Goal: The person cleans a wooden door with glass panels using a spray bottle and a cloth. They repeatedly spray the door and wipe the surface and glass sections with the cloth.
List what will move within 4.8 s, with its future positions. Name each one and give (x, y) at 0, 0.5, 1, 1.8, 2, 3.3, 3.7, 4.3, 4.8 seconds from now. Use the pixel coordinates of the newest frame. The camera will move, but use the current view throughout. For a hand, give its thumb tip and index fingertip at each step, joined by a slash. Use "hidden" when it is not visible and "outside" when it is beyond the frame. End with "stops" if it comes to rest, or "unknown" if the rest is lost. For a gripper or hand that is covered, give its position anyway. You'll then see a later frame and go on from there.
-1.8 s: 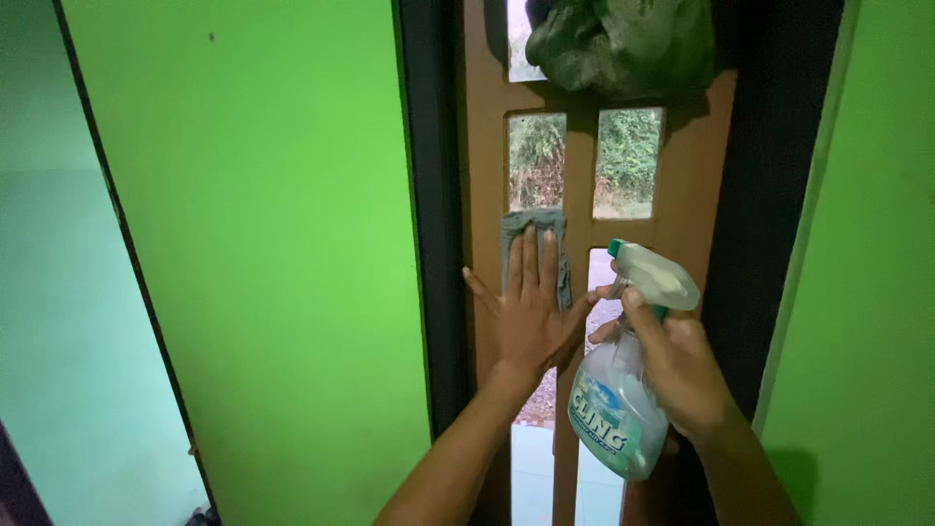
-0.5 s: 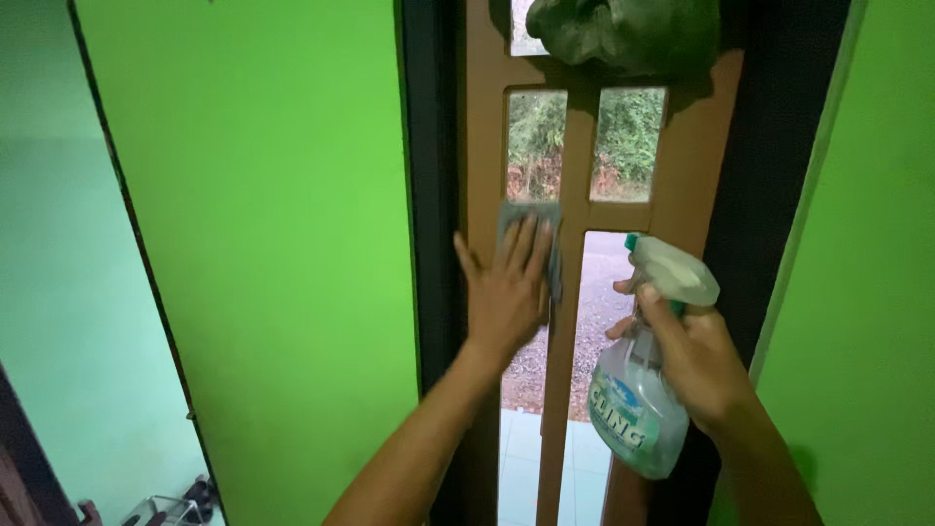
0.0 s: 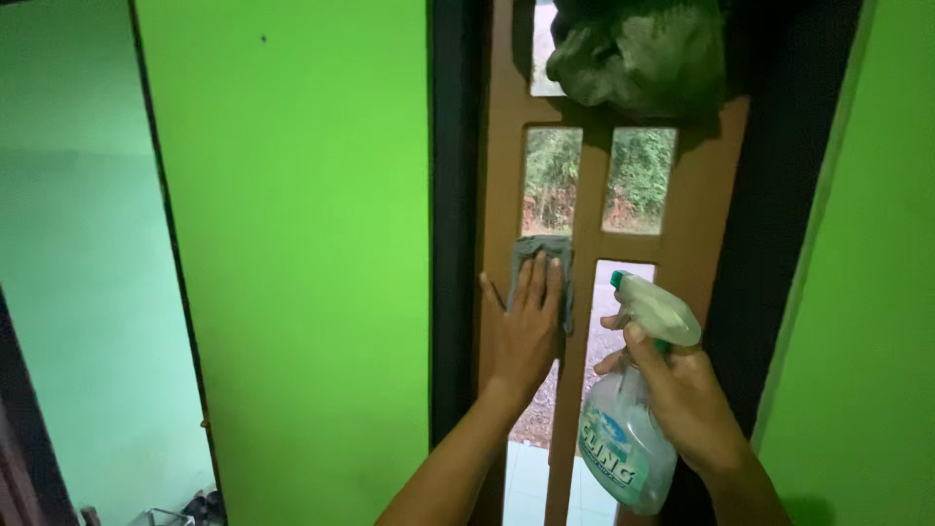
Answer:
gray cloth: (542, 276) (546, 297) (549, 217) (541, 267) (549, 176) (534, 326) (540, 215) (539, 231) (534, 201)
Cling spray bottle: (633, 403) (623, 385) (622, 389) (631, 394) (629, 397) (622, 404) (623, 406) (622, 415) (624, 436)
left hand: (545, 305)/(552, 254) (552, 336)/(561, 280) (556, 260)/(560, 203) (552, 298)/(558, 240) (553, 232)/(561, 170) (545, 351)/(545, 297) (553, 276)/(550, 217) (563, 284)/(554, 223) (544, 256)/(547, 196)
right hand: (632, 325)/(620, 307) (626, 304)/(603, 303) (626, 314)/(613, 300) (647, 308)/(622, 299) (650, 311)/(628, 299) (639, 321)/(618, 310) (646, 322)/(621, 314) (639, 336)/(614, 321) (632, 353)/(611, 344)

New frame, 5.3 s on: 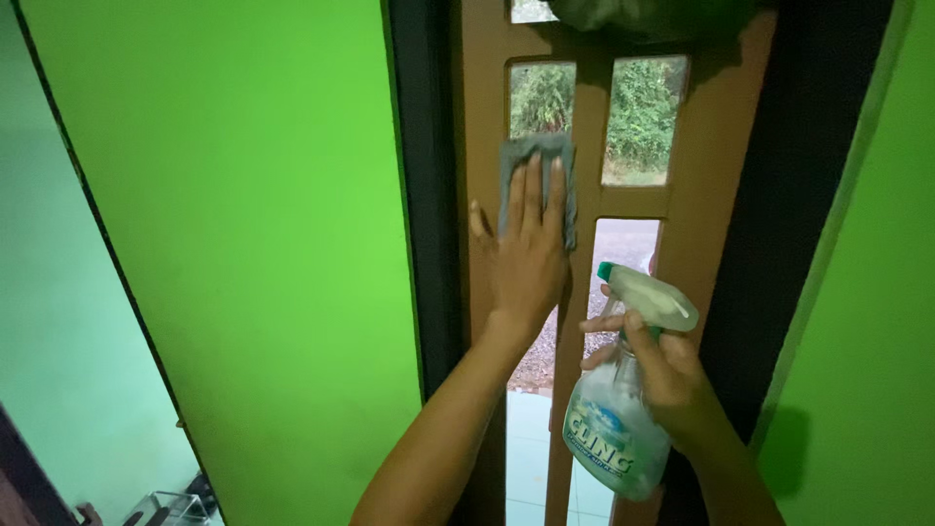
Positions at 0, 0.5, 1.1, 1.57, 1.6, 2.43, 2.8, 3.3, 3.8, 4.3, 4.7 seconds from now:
gray cloth: (536, 180) (531, 206) (536, 177) (523, 292) (524, 271) (540, 190) (535, 199) (538, 298) (541, 283) (534, 300) (537, 307)
Cling spray bottle: (622, 390) (634, 390) (633, 375) (630, 381) (631, 377) (620, 371) (617, 373) (614, 393) (600, 392) (595, 417) (585, 401)
left hand: (540, 243)/(549, 180) (549, 254)/(544, 195) (546, 225)/(550, 165) (529, 322)/(536, 264) (530, 307)/(536, 249) (550, 252)/(552, 190) (547, 260)/(549, 191) (544, 338)/(550, 278) (553, 310)/(552, 267) (552, 349)/(539, 299) (558, 354)/(545, 310)
right hand: (633, 314)/(615, 293) (639, 306)/(611, 289) (637, 286)/(610, 279) (634, 285)/(609, 283) (633, 284)/(609, 282) (635, 287)/(604, 282) (632, 290)/(605, 282) (623, 307)/(602, 303) (622, 305)/(610, 299) (609, 327)/(602, 329) (597, 314)/(596, 319)

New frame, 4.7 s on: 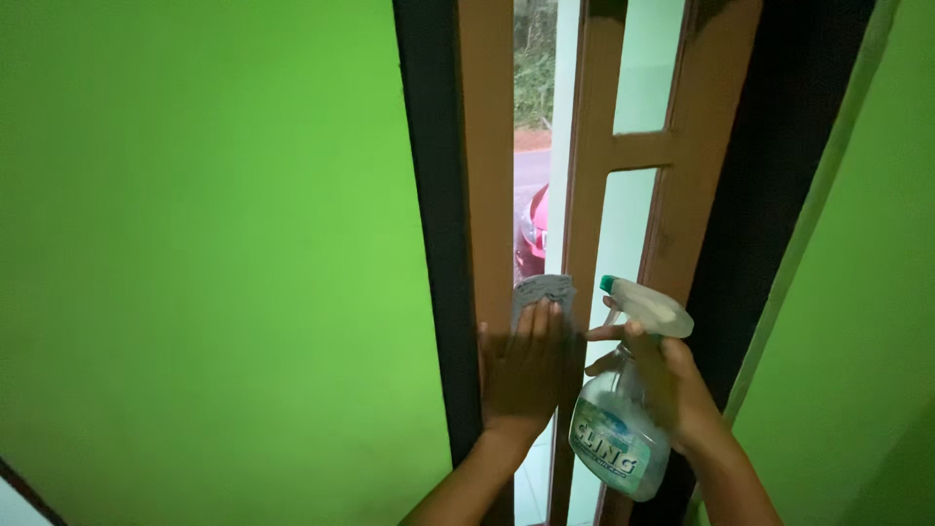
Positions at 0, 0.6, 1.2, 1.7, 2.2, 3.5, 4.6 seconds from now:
gray cloth: (544, 304) (548, 301) (554, 271) (540, 250) (519, 165) (508, 225) (508, 254)
Cling spray bottle: (625, 397) (613, 386) (623, 384) (628, 331) (639, 317) (630, 320) (632, 328)
left hand: (572, 347)/(555, 307) (571, 358)/(555, 305) (595, 324)/(567, 259) (578, 292)/(551, 230) (542, 213)/(537, 149) (528, 262)/(530, 201) (529, 280)/(523, 224)
right hand: (632, 314)/(608, 309) (622, 307)/(595, 297) (634, 304)/(613, 289) (635, 251)/(606, 234) (644, 231)/(610, 222) (633, 232)/(590, 238) (631, 247)/(592, 240)

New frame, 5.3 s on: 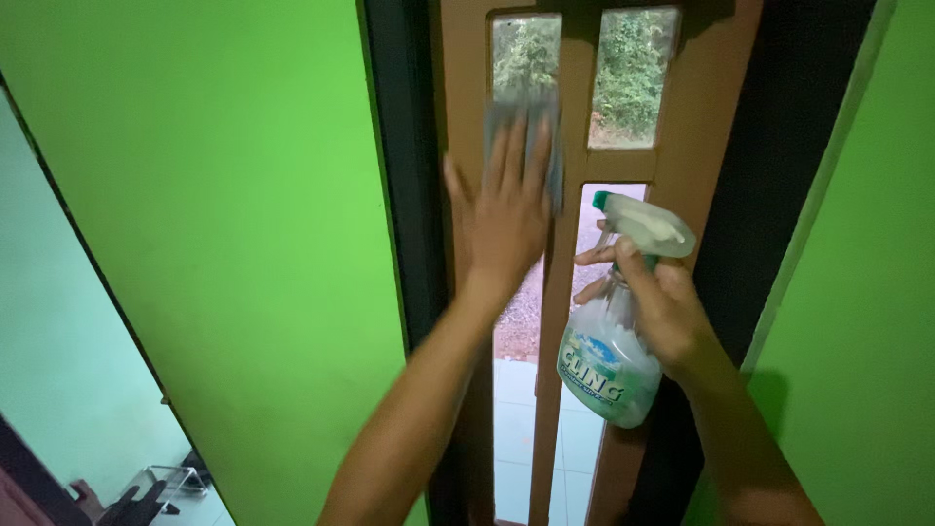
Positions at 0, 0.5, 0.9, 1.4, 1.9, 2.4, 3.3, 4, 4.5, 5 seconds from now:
gray cloth: (523, 143) (515, 256) (526, 173) (526, 71) (523, 231) (520, 260) (530, 99) (530, 197) (536, 114) (506, 347)
Cling spray bottle: (617, 320) (621, 336) (617, 339) (608, 330) (617, 335) (618, 337) (614, 330) (611, 341) (609, 342) (601, 421)
left hand: (539, 193)/(540, 128) (532, 286)/(533, 233) (540, 225)/(540, 162) (536, 125)/(539, 57) (542, 271)/(540, 212) (538, 297)/(536, 243) (543, 162)/(542, 99) (541, 251)/(541, 198) (533, 167)/(547, 109) (498, 358)/(496, 319)
right hand: (624, 244)/(602, 237) (625, 259)/(602, 247) (629, 264)/(606, 257) (626, 251)/(601, 241) (619, 255)/(599, 245) (616, 262)/(601, 255) (617, 257)/(601, 245) (619, 265)/(600, 259) (615, 266)/(594, 256) (608, 342)/(590, 324)

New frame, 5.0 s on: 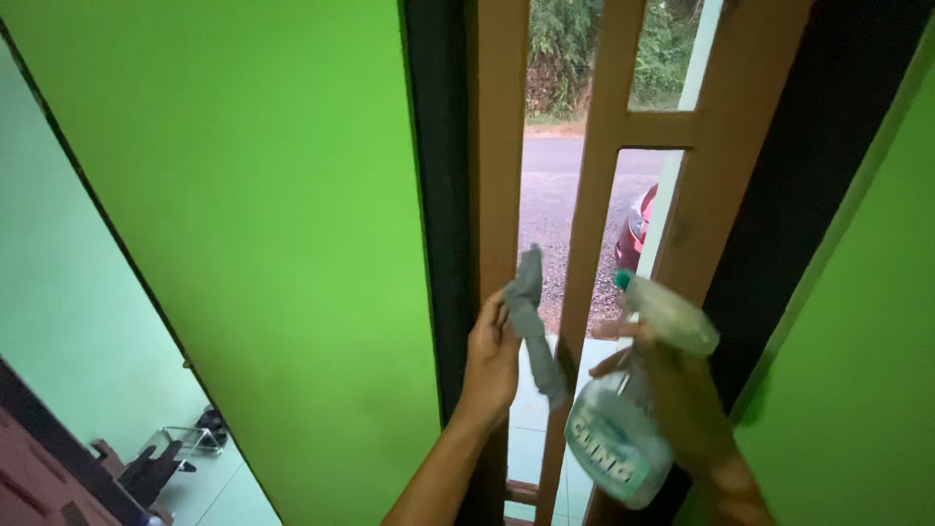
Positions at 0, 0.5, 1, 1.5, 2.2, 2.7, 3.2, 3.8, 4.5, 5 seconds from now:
gray cloth: (530, 317) (419, 464) (323, 511) (308, 511) (405, 497) (596, 147) (598, 69) (604, 59) (598, 30) (603, 13)
Cling spray bottle: (628, 400) (483, 504) outside outside outside (618, 406) (658, 387) (690, 357) (701, 326) (707, 326)
left hand: (522, 328)/(521, 287) (355, 457)/(419, 430) (255, 523)/(329, 472) outside/(315, 474) (395, 525)/(431, 492) (633, 212)/(598, 127) (664, 133)/(602, 51) (670, 163)/(613, 51) (613, 112)/(620, 24) (611, 96)/(620, 11)
right hand: (645, 325)/(622, 300) (487, 445)/(481, 406) (384, 466)/(379, 437) (366, 463)/(360, 434) (446, 474)/(443, 441) (642, 336)/(633, 309) (690, 316)/(663, 289) (749, 284)/(711, 250) (742, 227)/(701, 215) (751, 228)/(707, 231)

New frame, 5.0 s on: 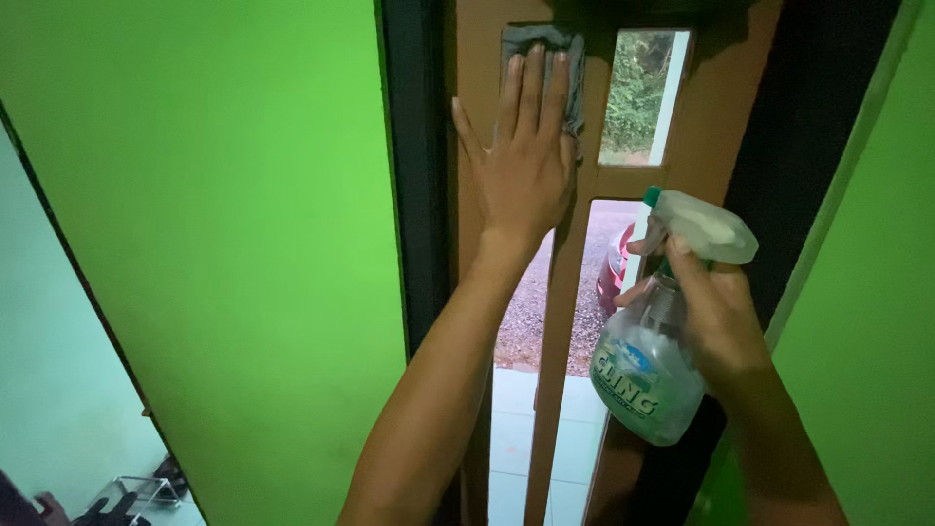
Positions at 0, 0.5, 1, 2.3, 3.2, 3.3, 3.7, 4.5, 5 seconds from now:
gray cloth: (542, 76) (536, 129) (532, 102) (540, 67) (542, 95) (544, 73) (533, 199) (542, 101) (542, 81)
Cling spray bottle: (654, 329) (652, 325) (649, 315) (665, 280) (661, 289) (657, 292) (664, 302) (638, 308) (641, 292)
left hand: (556, 140)/(555, 74) (550, 184)/(549, 120) (549, 157)/(548, 85) (557, 133)/(551, 52) (552, 159)/(558, 88) (553, 134)/(554, 58) (547, 242)/(548, 180) (560, 161)/(557, 92) (560, 146)/(558, 73)
right hand: (677, 239)/(646, 247) (667, 232)/(636, 228) (667, 217)/(640, 214) (675, 171)/(641, 166) (674, 194)/(644, 186) (676, 196)/(643, 186) (677, 210)/(645, 207) (646, 216)/(619, 209) (652, 192)/(623, 181)

